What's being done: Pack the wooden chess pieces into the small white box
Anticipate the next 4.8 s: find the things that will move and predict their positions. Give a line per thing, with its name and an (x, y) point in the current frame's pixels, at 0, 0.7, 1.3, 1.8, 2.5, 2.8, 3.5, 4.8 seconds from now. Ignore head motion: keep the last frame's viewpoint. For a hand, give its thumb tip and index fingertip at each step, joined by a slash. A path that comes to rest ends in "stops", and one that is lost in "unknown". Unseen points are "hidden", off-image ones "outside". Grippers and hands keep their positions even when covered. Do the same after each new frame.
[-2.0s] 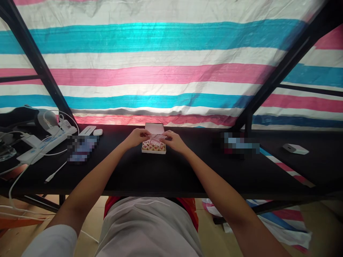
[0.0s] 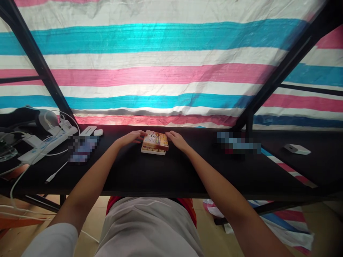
yellow printed box lid with white inside: (155, 140) (156, 141) (155, 138) (154, 138) (156, 125) (157, 122) (158, 130) (155, 138)
small white box of chess pieces: (153, 151) (155, 149) hidden hidden (156, 136) (158, 133) hidden hidden
left hand: (143, 136)/(147, 135) (152, 144)/(148, 142) (149, 132)/(147, 122) (150, 134)/(149, 134) (145, 134)/(145, 134) (148, 134)/(145, 128) (159, 137)/(161, 135) (152, 140)/(152, 135)
right hand: (167, 135)/(167, 138) (159, 144)/(165, 133) (160, 146)/(157, 138) (162, 145)/(158, 138) (166, 135)/(162, 132) (163, 136)/(165, 134) unknown

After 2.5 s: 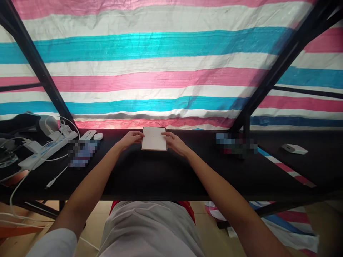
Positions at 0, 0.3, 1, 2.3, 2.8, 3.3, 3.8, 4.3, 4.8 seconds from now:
yellow printed box lid with white inside: (154, 128) (155, 125) (156, 133) (153, 141) (162, 142) (165, 145) (154, 145) (153, 149) (155, 143)
small white box of chess pieces: (154, 139) (156, 137) hidden hidden (156, 145) (154, 147) (154, 149) (154, 151) (154, 153)
left hand: (144, 137)/(145, 137) (148, 137)/(144, 131) (158, 140)/(160, 137) (151, 142)/(151, 137) (156, 143)/(155, 144) (148, 137)/(148, 135) (146, 140)/(146, 139) (147, 149)/(145, 146) (148, 137)/(143, 143)

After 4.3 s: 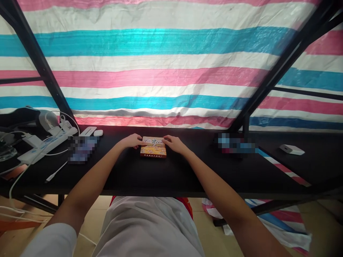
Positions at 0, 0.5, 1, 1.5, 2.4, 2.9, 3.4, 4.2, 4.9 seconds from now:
folded paper chessboard with red lines: hidden hidden (153, 145) (156, 146) (158, 147) (150, 134) (147, 129) (147, 133) (139, 130)
yellow printed box lid with white inside: (153, 146) (155, 141) (178, 127) (179, 135) (177, 138) (175, 139) (179, 137) (173, 135) (173, 136)
left hand: (147, 146)/(145, 144) (148, 134)/(143, 140) (148, 138)/(149, 136) (156, 153)/(155, 148) (157, 151)/(157, 152) (147, 130)/(147, 132) (145, 123)/(144, 125) (144, 133)/(142, 132) (136, 128)/(136, 127)
right hand: (163, 141)/(162, 139) (165, 134)/(164, 132) (182, 129)/(183, 126) (170, 140)/(173, 144) (169, 140)/(168, 141) (166, 141)/(165, 142) (171, 142)/(167, 137) (168, 138)/(165, 135) (177, 144)/(181, 138)

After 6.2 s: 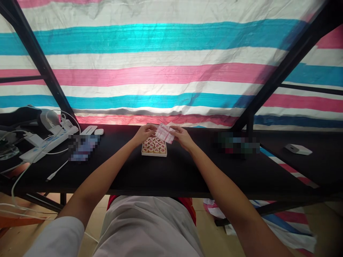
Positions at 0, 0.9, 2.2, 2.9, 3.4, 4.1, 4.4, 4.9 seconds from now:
folded paper chessboard with red lines: (165, 133) (172, 134) (170, 134) (171, 131) stops
round wooden chess piece: hidden hidden hidden hidden hidden (163, 139) (163, 138) (173, 140)
left hand: (156, 131)/(156, 131) (149, 135)/(149, 137) (150, 134)/(149, 137) (147, 133)/(148, 137) stops
right hand: (170, 131)/(169, 128) (177, 133)/(175, 132) (182, 138)/(175, 135) (166, 139)/(161, 136) (165, 141)/(161, 140) (163, 142)/(158, 138) (164, 143)/(161, 140) (172, 142)/(173, 141)

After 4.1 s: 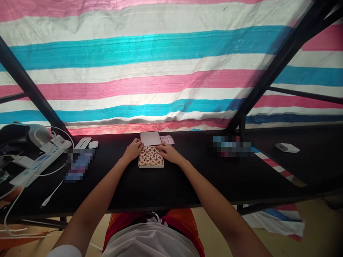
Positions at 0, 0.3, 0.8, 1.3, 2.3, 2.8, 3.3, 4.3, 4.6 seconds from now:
round wooden chess piece: (159, 148) (159, 148) (169, 149) (164, 150) stops
right hand: (160, 152)/(154, 148) (160, 153)/(158, 150) (169, 151)/(169, 150) (166, 152)/(162, 149) (164, 152)/(162, 149) (165, 152)/(162, 147) (164, 150)/(161, 147) (158, 153)/(157, 152) (157, 153)/(157, 152)

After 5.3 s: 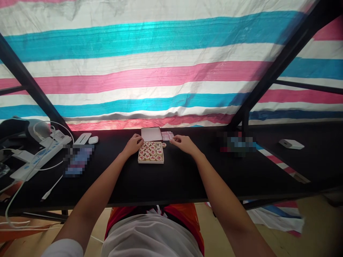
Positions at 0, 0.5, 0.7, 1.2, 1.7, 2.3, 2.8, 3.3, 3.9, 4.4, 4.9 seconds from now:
round wooden chess piece: (171, 141) (168, 148) stops
round wooden chess piece: hidden hidden hidden hidden hidden (160, 150) (160, 150) (160, 150) (160, 149) (160, 148) (169, 143)
right hand: (171, 141)/(172, 142) (168, 150)/(168, 143) (167, 149)/(166, 143) (166, 148)/(166, 144) (169, 149)/(165, 143) (169, 143)/(165, 140) (161, 149)/(159, 148) (159, 152)/(158, 151) (159, 153)/(159, 150) (160, 151)/(159, 148) (168, 146)/(169, 146)

